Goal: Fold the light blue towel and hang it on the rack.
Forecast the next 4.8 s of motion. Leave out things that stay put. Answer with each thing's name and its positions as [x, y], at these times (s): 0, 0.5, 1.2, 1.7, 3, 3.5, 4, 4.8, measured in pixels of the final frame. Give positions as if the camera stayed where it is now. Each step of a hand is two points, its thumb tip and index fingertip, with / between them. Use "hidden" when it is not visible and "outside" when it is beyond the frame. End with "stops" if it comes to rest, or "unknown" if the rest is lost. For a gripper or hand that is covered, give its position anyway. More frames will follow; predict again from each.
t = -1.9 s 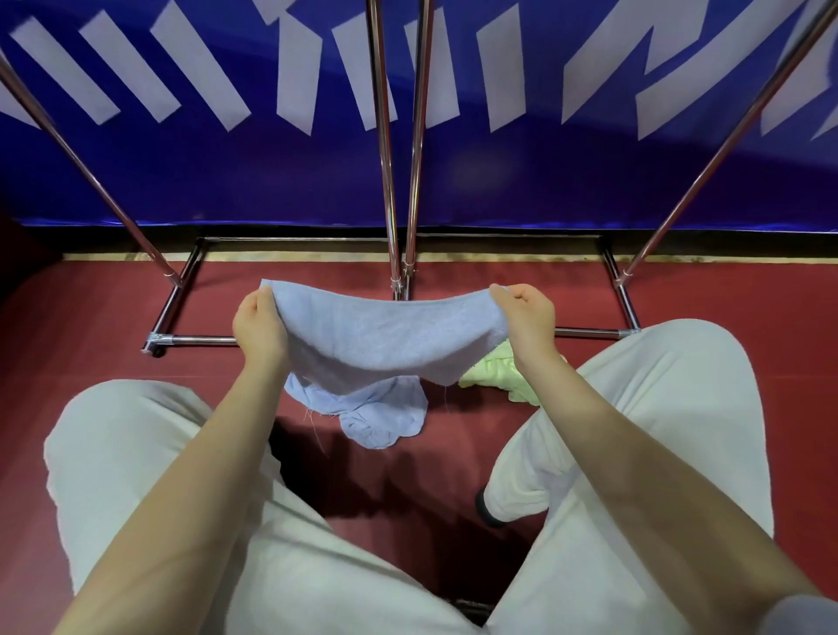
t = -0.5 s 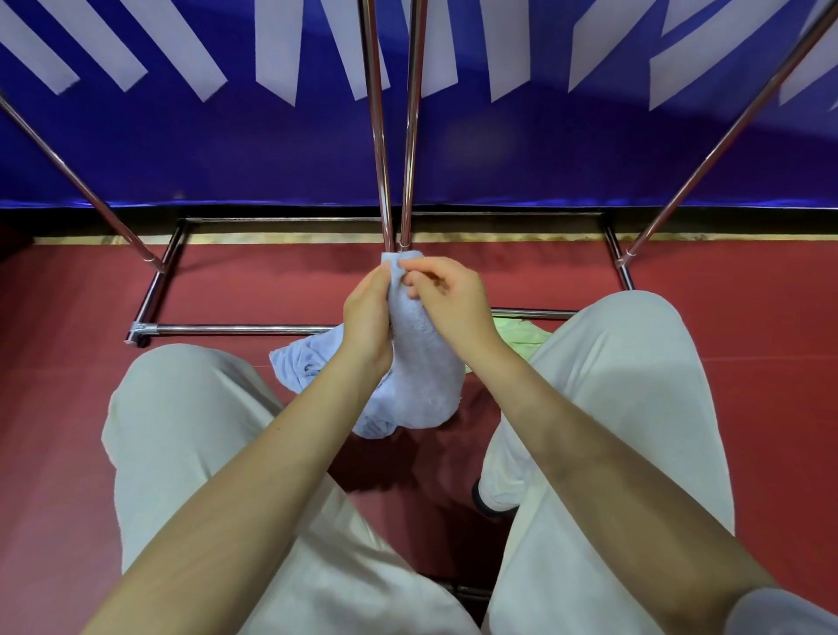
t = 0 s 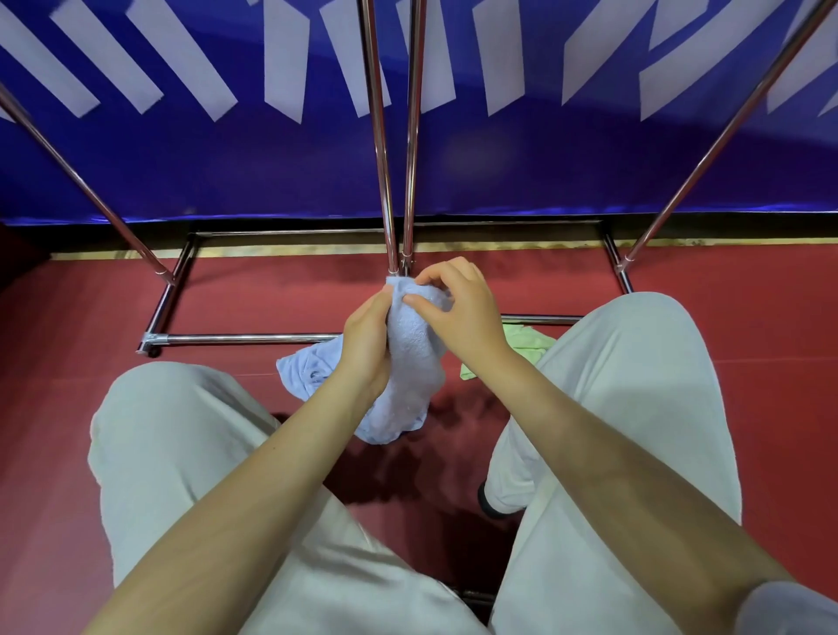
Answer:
light blue towel: [410, 356] [414, 377] [380, 346] [400, 343] [412, 323] [405, 344] [397, 343] [391, 344]
left hand: [396, 292]/[414, 300] [397, 310]/[419, 313] [364, 290]/[372, 299] [342, 271]/[359, 283] [371, 283]/[381, 297] [383, 286]/[400, 293] [370, 277]/[391, 279] [365, 287]/[381, 304]
right hand: [409, 296]/[417, 288] [411, 304]/[413, 308] [408, 330]/[425, 270] [443, 286]/[445, 292] [445, 276]/[450, 286] [407, 289]/[413, 293] [398, 294]/[388, 281] [401, 294]/[405, 297]

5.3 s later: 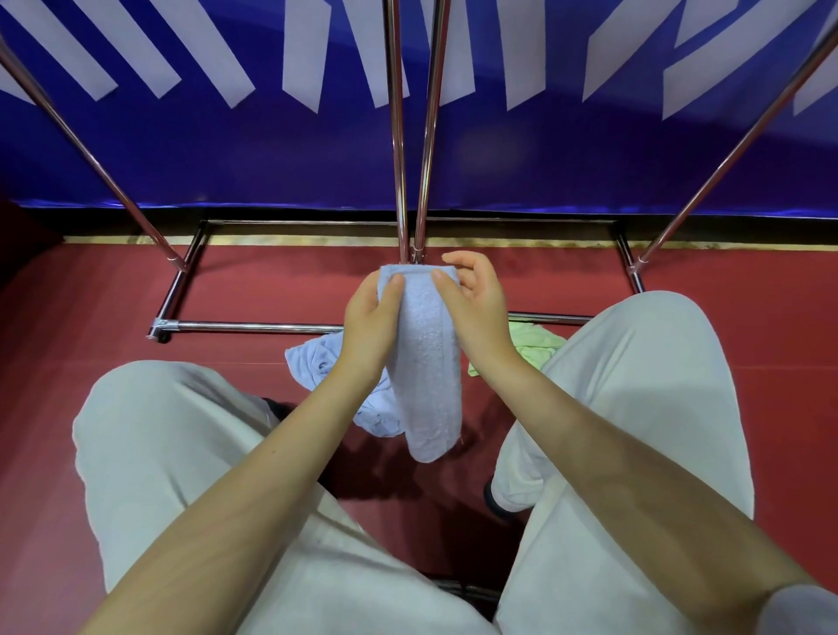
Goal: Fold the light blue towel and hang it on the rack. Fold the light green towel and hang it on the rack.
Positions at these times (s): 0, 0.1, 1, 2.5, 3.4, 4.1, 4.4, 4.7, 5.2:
light blue towel: [424, 356] [416, 351] [369, 314] outside outside outside outside stops
left hand: [395, 275]/[411, 277] [385, 269]/[401, 275] [296, 233]/[313, 232] outside outside outside outside [460, 224]/[482, 234] [434, 323]/[449, 333]
right hand: [435, 272]/[442, 260] [428, 274]/[433, 261] [392, 315]/[401, 330] outside outside outside outside [548, 249]/[538, 247] [500, 356]/[499, 360]

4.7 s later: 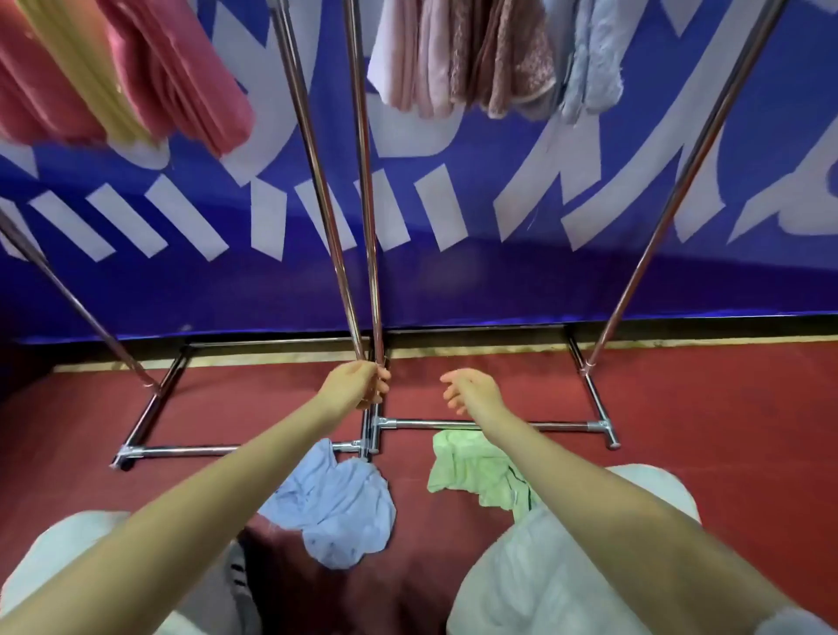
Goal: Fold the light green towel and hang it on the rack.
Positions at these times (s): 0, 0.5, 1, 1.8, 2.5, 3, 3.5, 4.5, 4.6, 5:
light green striped towel: [479, 469] [479, 469] [488, 463] [435, 428] [367, 498] [347, 502] [354, 505] [320, 501] stops
left hand: [369, 371]/[387, 380] [374, 448]/[387, 458] [381, 465]/[391, 471] [362, 367]/[376, 362] [333, 417]/[347, 417] [307, 422]/[325, 414] [329, 446]/[343, 452] [278, 422]/[289, 418] [259, 417]/[273, 414] [208, 412]/[218, 409]
right hand: [453, 384]/[442, 385] [444, 476]/[440, 482] [438, 465]/[457, 463] [407, 367]/[402, 367] [376, 426]/[374, 420] [346, 465]/[343, 465] [359, 436]/[351, 434] [345, 464]/[343, 470] [350, 468]/[347, 478] [395, 479]/[396, 492]

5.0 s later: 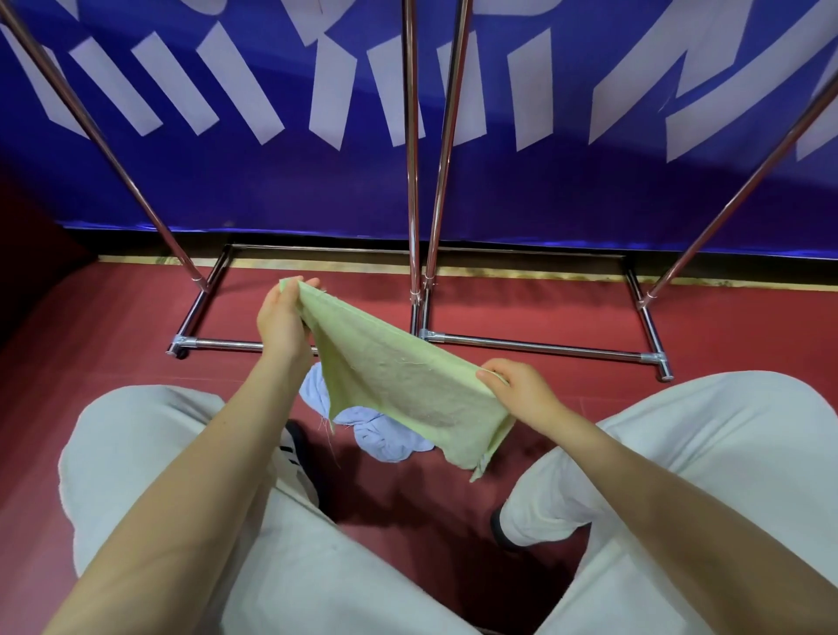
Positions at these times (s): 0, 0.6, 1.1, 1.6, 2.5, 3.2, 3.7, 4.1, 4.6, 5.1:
light green striped towel: [403, 380] [465, 401] [453, 377] [449, 394] [381, 382] [423, 416] [394, 370] [409, 377] [427, 381] [431, 381]
left hand: [294, 285]/[304, 282] [435, 326]/[440, 333] [442, 320]/[443, 326] [415, 319]/[421, 320] [254, 323]/[258, 327] [376, 333]/[383, 341] [368, 303]/[378, 308] [380, 308]/[390, 303] [406, 308]/[418, 300] [412, 310]/[430, 311]
right hand: [478, 372]/[478, 385] [462, 332]/[456, 343] [470, 311]/[463, 318] [453, 351]/[458, 359] [493, 362]/[519, 374] [423, 344]/[422, 343] [396, 325]/[391, 300] [407, 305]/[404, 305] [422, 304]/[425, 311] [421, 307]/[431, 309]

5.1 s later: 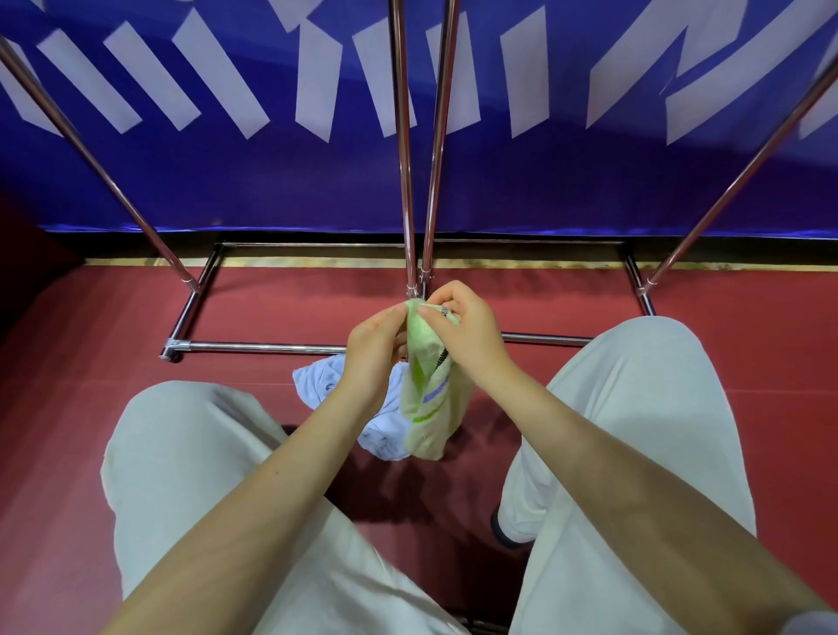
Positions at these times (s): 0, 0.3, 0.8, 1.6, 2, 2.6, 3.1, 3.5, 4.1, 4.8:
light green striped towel: [432, 384] [423, 391] [391, 388] [397, 376] [401, 373] [422, 353] [419, 369] [413, 367] [421, 377] [438, 374]
left hand: [409, 311]/[428, 311] [403, 319]/[418, 319] [348, 296]/[365, 288] [305, 288]/[323, 289] [301, 293]/[319, 287] [282, 315]/[297, 314] [284, 306]/[298, 306] [268, 307]/[277, 308] [310, 339]/[312, 340] [408, 327]/[424, 321]
right hand: [419, 307]/[429, 310] [416, 316]/[423, 321] [414, 399]/[416, 398] [491, 384]/[500, 351] [497, 370]/[511, 374] [514, 306]/[522, 307] [520, 305]/[528, 307] [513, 309]/[525, 310] [514, 319]/[525, 323] [439, 314]/[442, 315]

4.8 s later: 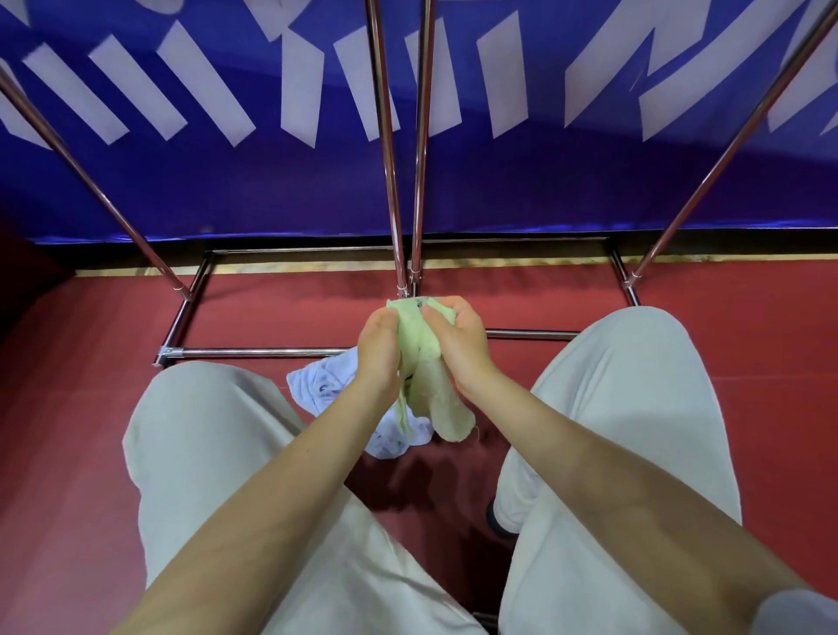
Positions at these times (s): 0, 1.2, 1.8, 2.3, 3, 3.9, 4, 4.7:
light green striped towel: [426, 367] [417, 390] [423, 371] [421, 384] [396, 377] [414, 358] [411, 368] [412, 357]
left hand: [395, 322]/[410, 315] [397, 322]/[408, 314] [406, 303]/[428, 317] [396, 320]/[410, 321] [365, 302]/[384, 303] [346, 294]/[357, 314] [359, 290]/[361, 307] [375, 311]/[387, 310]
right hand: [424, 308]/[427, 308] [406, 323]/[417, 325] [419, 304]/[429, 314] [414, 311]/[421, 314] [444, 339]/[444, 328] [437, 301]/[442, 297] [438, 298]/[441, 296] [440, 309]/[449, 313]

